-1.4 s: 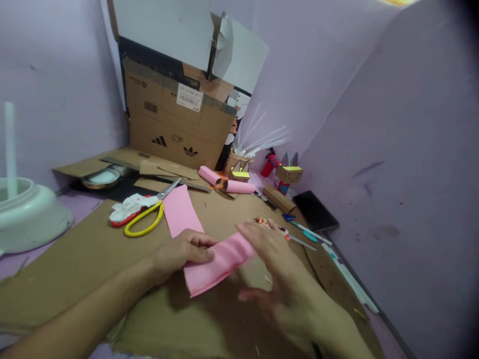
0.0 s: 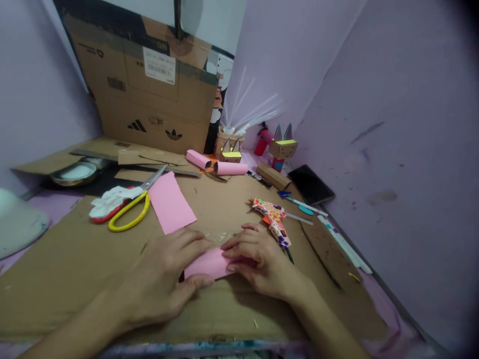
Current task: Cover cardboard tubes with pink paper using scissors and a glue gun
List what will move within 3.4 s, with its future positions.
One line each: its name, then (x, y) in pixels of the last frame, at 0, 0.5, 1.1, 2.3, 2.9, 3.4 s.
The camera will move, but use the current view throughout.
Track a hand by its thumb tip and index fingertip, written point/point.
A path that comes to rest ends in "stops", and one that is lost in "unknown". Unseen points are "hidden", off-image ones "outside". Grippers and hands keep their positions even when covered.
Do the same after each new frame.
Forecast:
pink paper-covered cardboard tube: (210, 264) (211, 266) (208, 266) (174, 224) (205, 203) (189, 223)
left hand: (205, 273)/(213, 249) (191, 278)/(206, 276) (185, 276)/(201, 278) (132, 223)/(131, 188) (182, 193)/(185, 195) (190, 202)/(198, 196)
right hand: (227, 267)/(223, 264) (231, 268)/(223, 266) (224, 271)/(219, 268) (186, 240)/(180, 213) (213, 204)/(198, 196) (200, 209)/(189, 207)

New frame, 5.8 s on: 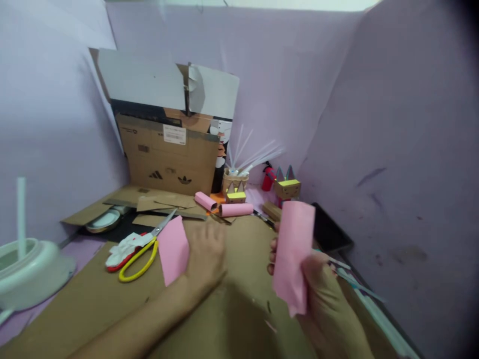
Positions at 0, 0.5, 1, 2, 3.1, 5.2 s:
pink paper-covered cardboard tube: (293, 255) (225, 250) (222, 256) (208, 267) (204, 260) (201, 264)
scissors with yellow and red handles: (147, 243) (146, 239) (122, 238) (89, 272) stops
left hand: (223, 248)/(224, 227) (150, 240)/(152, 235) (127, 232)/(130, 227) (173, 238)/(175, 229) (195, 275)/(195, 260) (184, 260)/(189, 251)
right hand: (314, 256)/(277, 245) (224, 240)/(220, 245) (218, 247)/(217, 250) (212, 253)/(201, 264) (208, 259)/(210, 256) (191, 285)/(193, 273)

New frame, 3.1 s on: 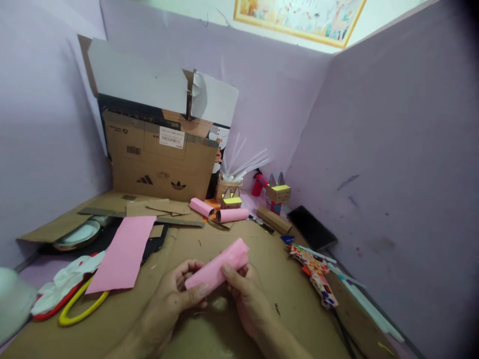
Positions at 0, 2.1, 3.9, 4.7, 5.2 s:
scissors with yellow and red handles: (84, 297) (84, 297) (84, 297) (99, 272) (77, 238)
left hand: (212, 287)/(204, 270) (195, 271)/(196, 261) (126, 233)/(132, 230) (104, 292)/(100, 303) (38, 244)/(43, 252)
right hand: (224, 267)/(222, 264) (212, 298)/(206, 285) (218, 284)/(215, 282) (217, 287)/(213, 285) (216, 288)/(213, 285)

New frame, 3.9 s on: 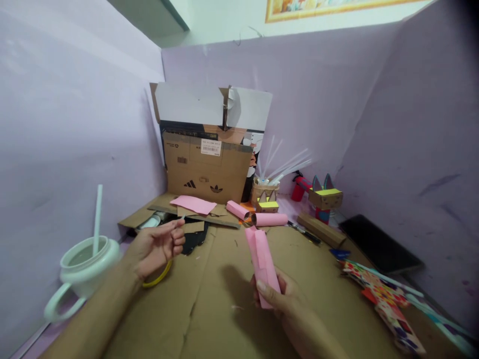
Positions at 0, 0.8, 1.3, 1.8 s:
scissors with yellow and red handles: (161, 269) (163, 253) (151, 224) (241, 278)
left hand: (180, 225)/(183, 223) (165, 268)/(163, 276) (132, 226)/(134, 231) (226, 258)/(221, 265)
right hand: (256, 280)/(252, 279) (254, 283)/(250, 282) (253, 284)/(250, 282) (274, 289)/(255, 266)

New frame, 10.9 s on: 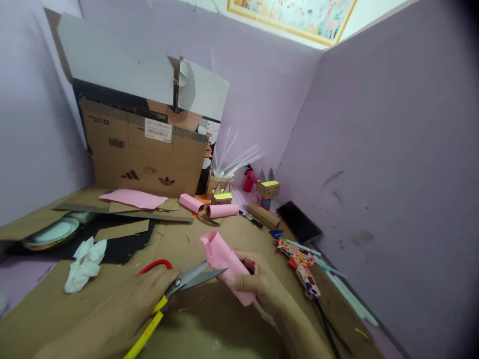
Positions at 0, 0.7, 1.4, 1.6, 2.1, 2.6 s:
pink paper-covered cardboard tube: (228, 266) (224, 265) (221, 261) (222, 259) stops
left hand: (152, 309)/(180, 281) (155, 305)/(173, 300) (153, 301)/(174, 296) (154, 303)/(176, 293) (155, 304)/(179, 283) (152, 303)/(177, 282)
right hand: (227, 286)/(218, 271) (220, 282)/(213, 270) (217, 280)/(211, 254) (217, 276)/(212, 251) (215, 280)/(219, 272) (217, 280)/(217, 273)

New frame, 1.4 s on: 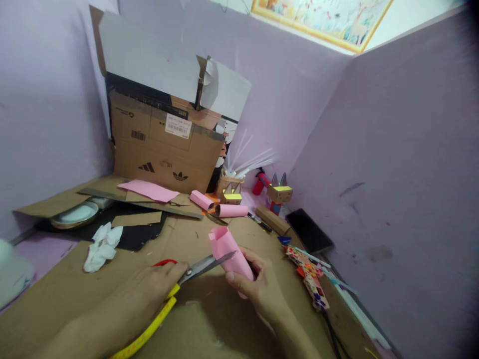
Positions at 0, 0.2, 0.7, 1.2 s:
left hand: (164, 289)/(182, 287) (165, 291)/(186, 285) (165, 293)/(188, 275) (162, 291)/(186, 274)
right hand: (228, 277)/(222, 252) (228, 274)/(223, 248) (225, 277)/(229, 270) (227, 277)/(226, 270)

